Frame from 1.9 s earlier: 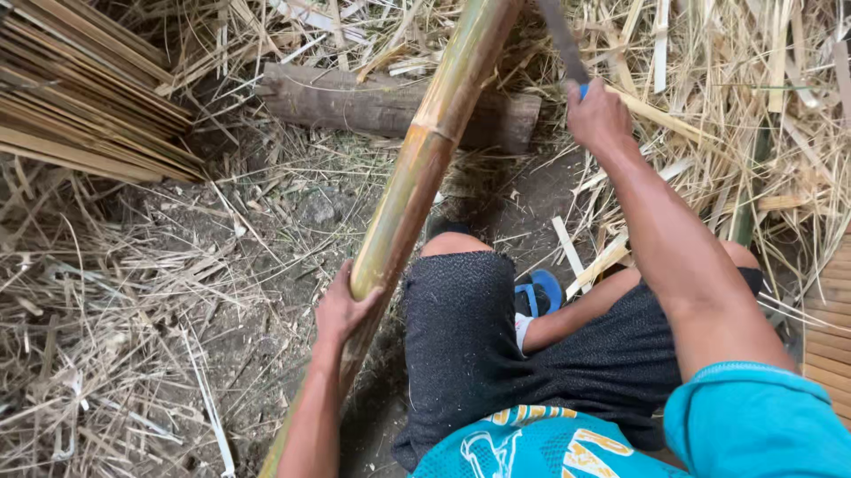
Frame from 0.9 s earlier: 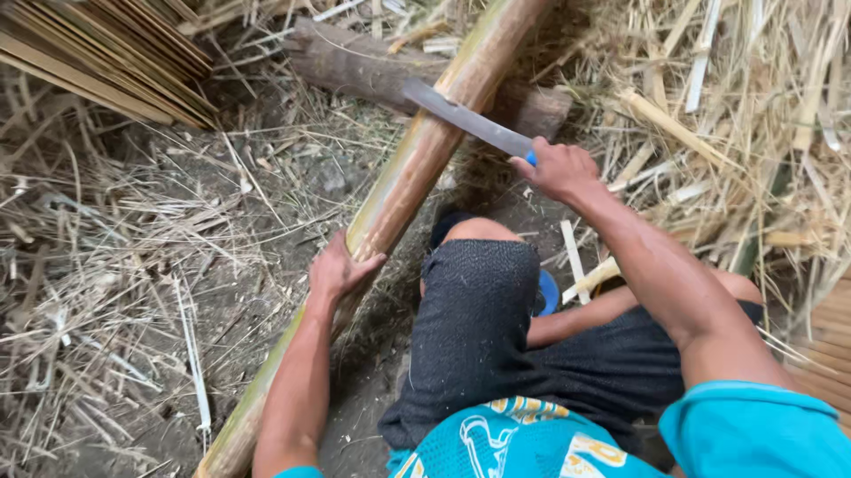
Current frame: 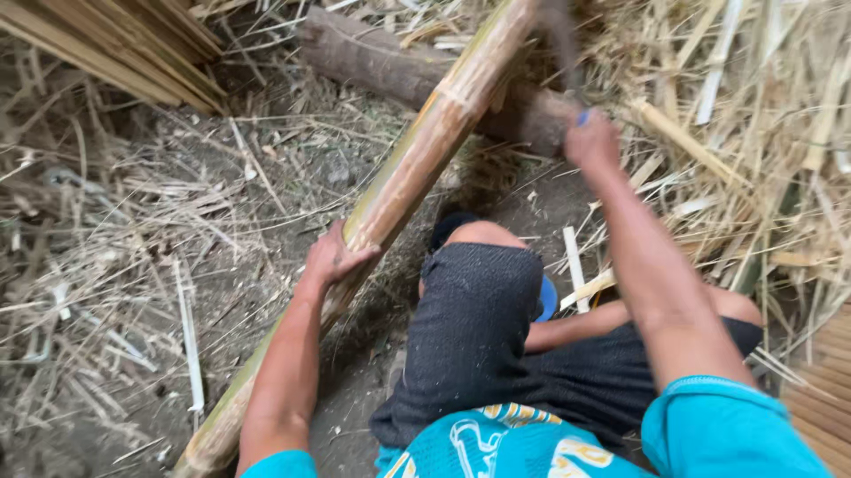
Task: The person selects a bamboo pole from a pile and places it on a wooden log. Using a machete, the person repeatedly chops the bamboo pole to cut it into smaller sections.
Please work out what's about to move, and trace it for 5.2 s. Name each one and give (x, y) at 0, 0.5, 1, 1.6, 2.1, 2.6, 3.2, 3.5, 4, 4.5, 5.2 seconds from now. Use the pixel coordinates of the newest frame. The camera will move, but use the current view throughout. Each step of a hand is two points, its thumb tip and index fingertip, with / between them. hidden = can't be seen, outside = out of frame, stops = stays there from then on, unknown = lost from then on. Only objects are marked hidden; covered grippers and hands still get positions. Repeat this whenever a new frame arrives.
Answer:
thick green bamboo pole: (383, 212) (396, 236) (327, 320) (360, 283) (355, 286) (355, 285) (347, 279) (343, 275) (335, 263) (338, 267) (338, 253)
machete with blue handle: (566, 56) (555, 82) (499, 122) (448, 144) (429, 196) (434, 206) (448, 187) (535, 64) (504, 80) (589, 17) (428, 182)
left hand: (375, 255)/(343, 222) (385, 292)/(362, 236) (285, 431)/(260, 369) (398, 273)/(363, 224) (398, 273)/(360, 229) (391, 270)/(359, 224) (379, 263)/(351, 217) (379, 253)/(352, 205) (389, 242)/(347, 197) (390, 242)/(348, 202) (378, 234)/(344, 194)
right hand: (558, 110)/(575, 129) (574, 149)/(598, 136) (546, 179)/(560, 165) (492, 192)/(510, 181) (500, 182)/(522, 175) (505, 198)/(522, 186) (512, 182)/(527, 179) (555, 123)/(577, 130) (526, 130)/(554, 129) (576, 85)/(590, 104) (495, 178)/(517, 173)

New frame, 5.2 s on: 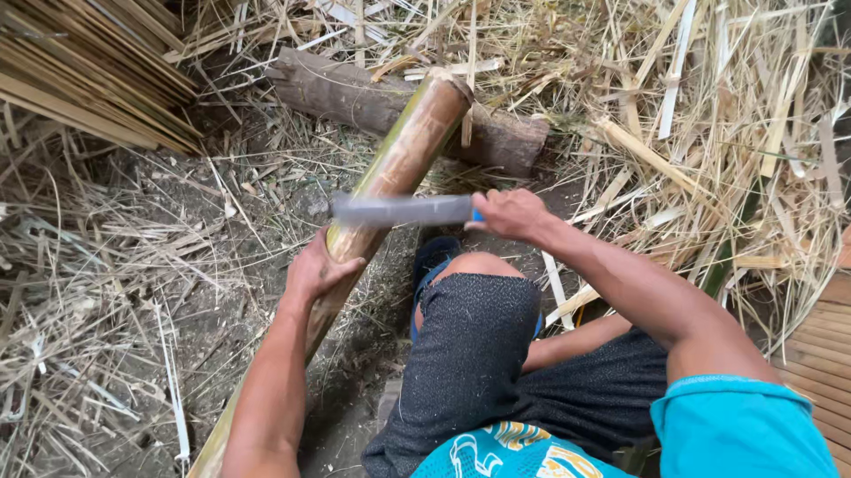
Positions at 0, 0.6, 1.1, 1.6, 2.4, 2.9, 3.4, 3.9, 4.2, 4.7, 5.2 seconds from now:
thick green bamboo pole: (326, 285) (318, 286) (340, 293) (337, 289) (341, 288) (335, 284) (331, 286) (336, 290) (351, 302) stops
machete with blue handle: (412, 210) (472, 126) (510, 119) (531, 87) (461, 164) (464, 150) (448, 207) (451, 192) (525, 112) (447, 193) (486, 156)
left hand: (364, 265)/(329, 226) (358, 264)/(325, 224) (385, 280)/(346, 229) (387, 276)/(344, 228) (385, 271)/(341, 229) (380, 270)/(346, 230) (375, 271)/(341, 229) (365, 273)/(342, 238) (378, 282)/(362, 250) (403, 299)/(357, 251) (404, 292)/(358, 252)
right hand: (478, 202)/(499, 196) (492, 167)/(512, 167) (525, 173)/(547, 175) (541, 138)/(561, 152) (515, 184)/(539, 179) (518, 183)/(532, 182) (507, 195)/(528, 190) (502, 206)/(524, 198) (552, 175)/(570, 182) (497, 226)/(521, 215) (532, 189)/(563, 185)

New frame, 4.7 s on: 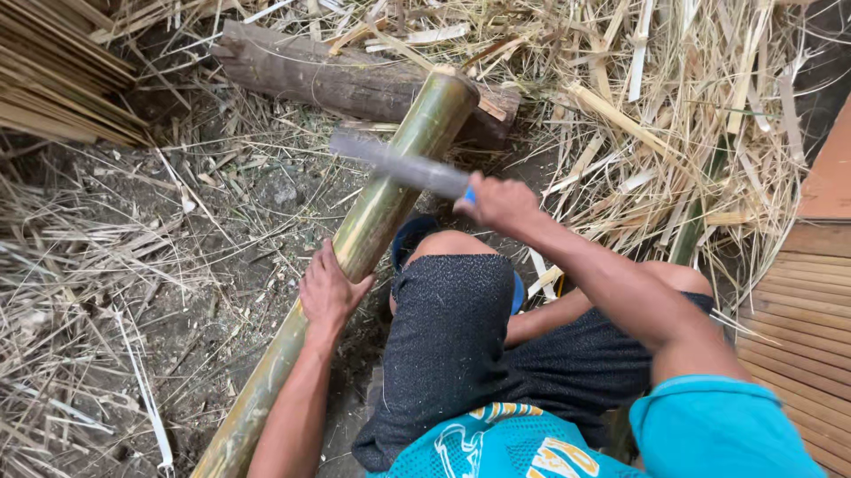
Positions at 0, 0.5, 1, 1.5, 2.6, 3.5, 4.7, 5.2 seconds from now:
thick green bamboo pole: (327, 299) (325, 294) (322, 295) (327, 284) (321, 287) (311, 282) (305, 282) (312, 275)
machete with blue handle: (410, 169) (446, 127) (457, 108) (409, 176) (497, 43) (431, 87) (508, 28) (451, 47)
left hand: (375, 282)/(322, 237) (375, 275)/(323, 238) (366, 270)/(323, 234) (365, 265)/(325, 231) (354, 265)/(318, 229) (358, 265)/(300, 239) (345, 258)/(301, 230) (338, 260)/(305, 234)
right hand: (464, 200)/(487, 186) (496, 158)/(528, 151) (502, 142)/(529, 145) (470, 179)/(495, 160) (515, 98)/(539, 106) (475, 134)/(500, 132) (512, 82)/(522, 90) (478, 108)/(501, 112)

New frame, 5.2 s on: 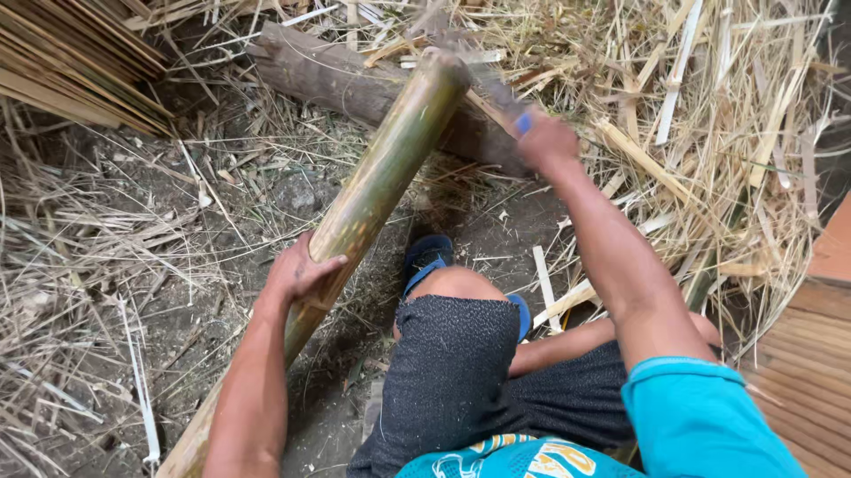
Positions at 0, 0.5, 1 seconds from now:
thick green bamboo pole: (316, 276) (310, 289) (333, 264)
machete with blue handle: (484, 74) (471, 86) (726, 213)
left hand: (346, 264)/(315, 235) (341, 261)/(324, 239) (358, 248)/(331, 214)
right hand: (502, 135)/(523, 142) (499, 149)/(518, 144) (712, 282)/(739, 290)

